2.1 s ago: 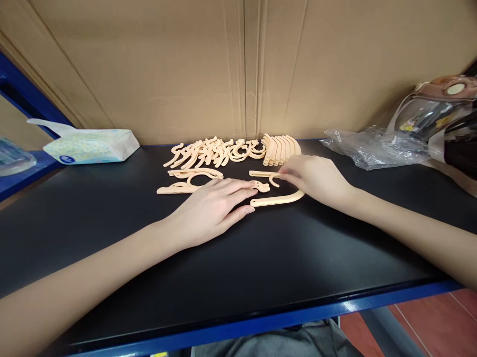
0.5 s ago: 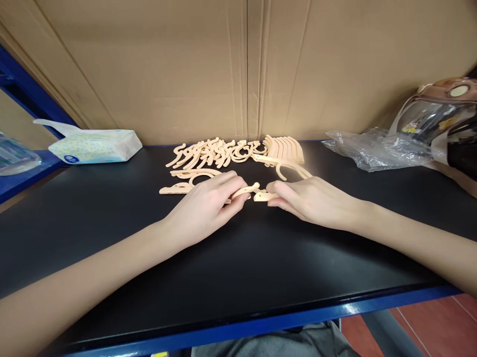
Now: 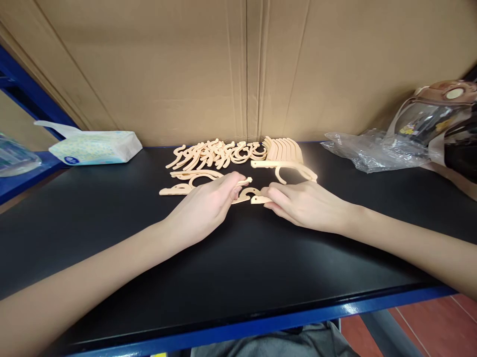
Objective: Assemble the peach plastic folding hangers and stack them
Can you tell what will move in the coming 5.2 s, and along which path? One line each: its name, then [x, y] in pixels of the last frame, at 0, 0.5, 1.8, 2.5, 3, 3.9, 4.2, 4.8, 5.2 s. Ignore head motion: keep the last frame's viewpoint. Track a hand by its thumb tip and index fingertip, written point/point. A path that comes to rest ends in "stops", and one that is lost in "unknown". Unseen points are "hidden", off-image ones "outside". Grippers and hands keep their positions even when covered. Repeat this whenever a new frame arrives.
peach plastic folding hanger: [287, 178] [286, 178] [280, 183] [278, 186] [279, 185] [275, 185] [271, 186] [273, 192] [274, 194]
small peach hanger end piece: [240, 183] [244, 193] [241, 207] [239, 212] [238, 214] hidden hidden [241, 217] [251, 210]
left hand: [239, 189]/[242, 190] [249, 197]/[241, 206] [247, 213]/[234, 210] [249, 213]/[235, 209] [248, 214]/[233, 215] [248, 210]/[240, 214] [246, 209]/[237, 213] [235, 213]/[257, 207] [242, 209]/[260, 199]
right hand: [268, 204]/[268, 199] [268, 204]/[267, 201] [265, 212]/[262, 205] [265, 212]/[262, 211] [265, 215]/[263, 211] [270, 212]/[261, 202] [279, 181]/[273, 186] [284, 181]/[271, 178] [283, 182]/[272, 182]

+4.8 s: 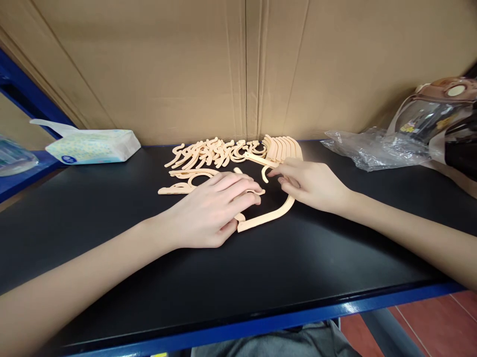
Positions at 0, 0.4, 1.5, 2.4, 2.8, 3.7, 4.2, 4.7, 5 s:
peach plastic folding hanger: [273, 190] [274, 193] [275, 195] [262, 194] [259, 196] [232, 193] [234, 199] [237, 198] [239, 200]
small peach hanger end piece: [240, 216] [250, 208] [256, 226] [250, 190] [249, 189] [222, 208] [246, 184] [250, 187] [251, 186]
small peach hanger end piece: [256, 191] [256, 191] [256, 191] hidden hidden hidden [277, 195] [280, 202] [283, 203]
left hand: [235, 212]/[257, 206] [241, 208]/[260, 198] [250, 213]/[249, 212] [241, 192]/[238, 182] [236, 187]/[229, 189] [232, 183]/[235, 172] [237, 188]/[234, 190] [246, 199]/[246, 196] [250, 212]/[252, 206]
right hand: [284, 180]/[271, 177] [283, 181]/[272, 181] [282, 182]/[277, 187] [278, 191]/[272, 196] [273, 198]/[270, 202] [280, 195]/[256, 191] [290, 197]/[289, 207] [277, 209]/[286, 206] [284, 206]/[290, 207]

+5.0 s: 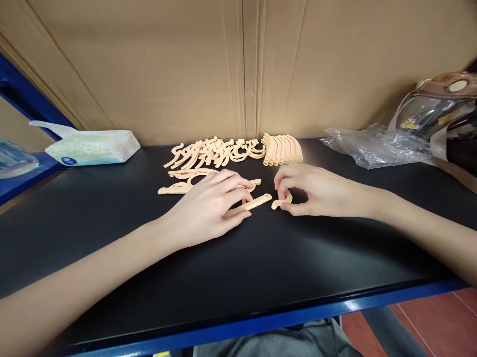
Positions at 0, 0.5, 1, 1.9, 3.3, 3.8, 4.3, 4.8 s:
small peach hanger end piece: [283, 201] [280, 195] [272, 193] [277, 192] [281, 198] [284, 200] [286, 202] [288, 205]
left hand: [249, 211]/[251, 205] [240, 193]/[244, 194] [240, 190]/[242, 190] [254, 209]/[242, 213] [254, 212]/[254, 216] [254, 214]/[258, 215] [254, 215]/[255, 218] [238, 196]/[253, 200]
right hand: [284, 205]/[290, 206] [279, 200]/[273, 204] [273, 198]/[270, 201] [271, 197]/[288, 204] [271, 204]/[284, 200] [270, 205]/[290, 202] [272, 206]/[292, 203] [274, 210]/[290, 207]

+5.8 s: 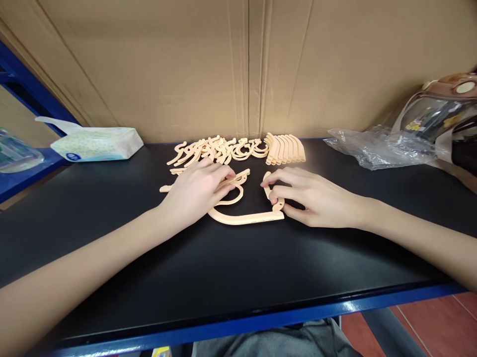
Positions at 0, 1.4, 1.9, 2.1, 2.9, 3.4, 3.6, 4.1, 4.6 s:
peach plastic folding hanger: [236, 201] [249, 199] [262, 201] [266, 201] [259, 189] [251, 185] [213, 148] [197, 172] [198, 174]
small peach hanger end piece: [237, 181] [242, 180] [252, 190] [252, 194] [243, 197] [233, 191] [194, 155] hidden hidden
small peach hanger end piece: [274, 196] hidden [269, 190] [272, 188] [246, 180] hidden hidden hidden hidden
left hand: [236, 183]/[230, 184] [242, 188]/[241, 191] [241, 194]/[256, 186] [246, 201]/[257, 184] [254, 212]/[257, 166] [241, 201]/[248, 166] [213, 169]/[209, 128] [193, 183]/[198, 159] [189, 186]/[199, 163]
right hand: [283, 203]/[277, 209] [286, 195]/[267, 202] [277, 184]/[275, 187] [271, 201]/[273, 191] [272, 189]/[289, 198] [276, 175]/[283, 194] [276, 170]/[274, 186] [273, 185]/[274, 195] [273, 187]/[274, 196]

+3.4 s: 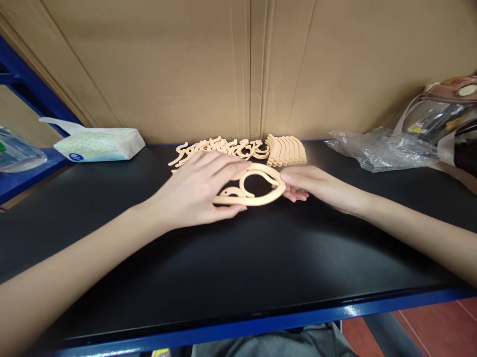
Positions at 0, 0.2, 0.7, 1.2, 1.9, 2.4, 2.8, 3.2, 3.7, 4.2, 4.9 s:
peach plastic folding hanger: [252, 186] [215, 150] [198, 173] [199, 175] [199, 176] [198, 176] [197, 178] [197, 178] [197, 178] [195, 178] [192, 179]
small peach hanger end piece: [234, 192] [196, 157] hidden hidden hidden hidden hidden hidden hidden hidden hidden
left hand: [243, 203]/[249, 167] [215, 171]/[211, 130] [195, 184]/[200, 160] [191, 187]/[201, 164] [188, 186]/[197, 157] [186, 187]/[196, 159] [182, 192]/[193, 161] [198, 192]/[206, 157] [199, 191]/[206, 157] unknown
right hand: [277, 177]/[284, 196] [277, 172]/[275, 187] [275, 187]/[275, 196] [274, 189]/[275, 198] stops

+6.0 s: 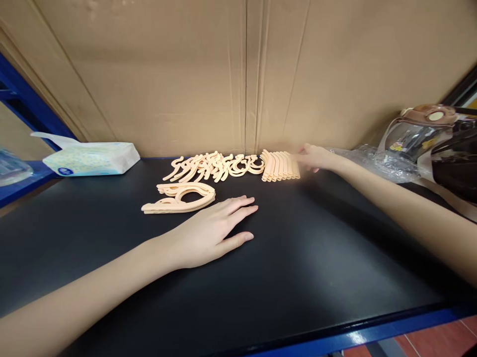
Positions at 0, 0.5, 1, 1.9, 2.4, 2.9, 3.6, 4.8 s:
pair of curved peach hanger arms: [294, 164] [296, 164] [299, 159] [257, 226] [255, 234] stops
left hand: [252, 237]/[260, 210] [252, 237]/[258, 210] [252, 237]/[259, 210] [248, 226]/[244, 226] [252, 240]/[239, 231] [175, 162]/[165, 167] [181, 177]/[176, 173] [177, 176]/[164, 178]
right hand: [286, 160]/[297, 155] [289, 164]/[295, 158] [295, 159]/[296, 159] [265, 229]/[256, 225] [262, 235]/[254, 230] [259, 239]/[254, 223] [261, 233]/[257, 223] [262, 228]/[258, 224]

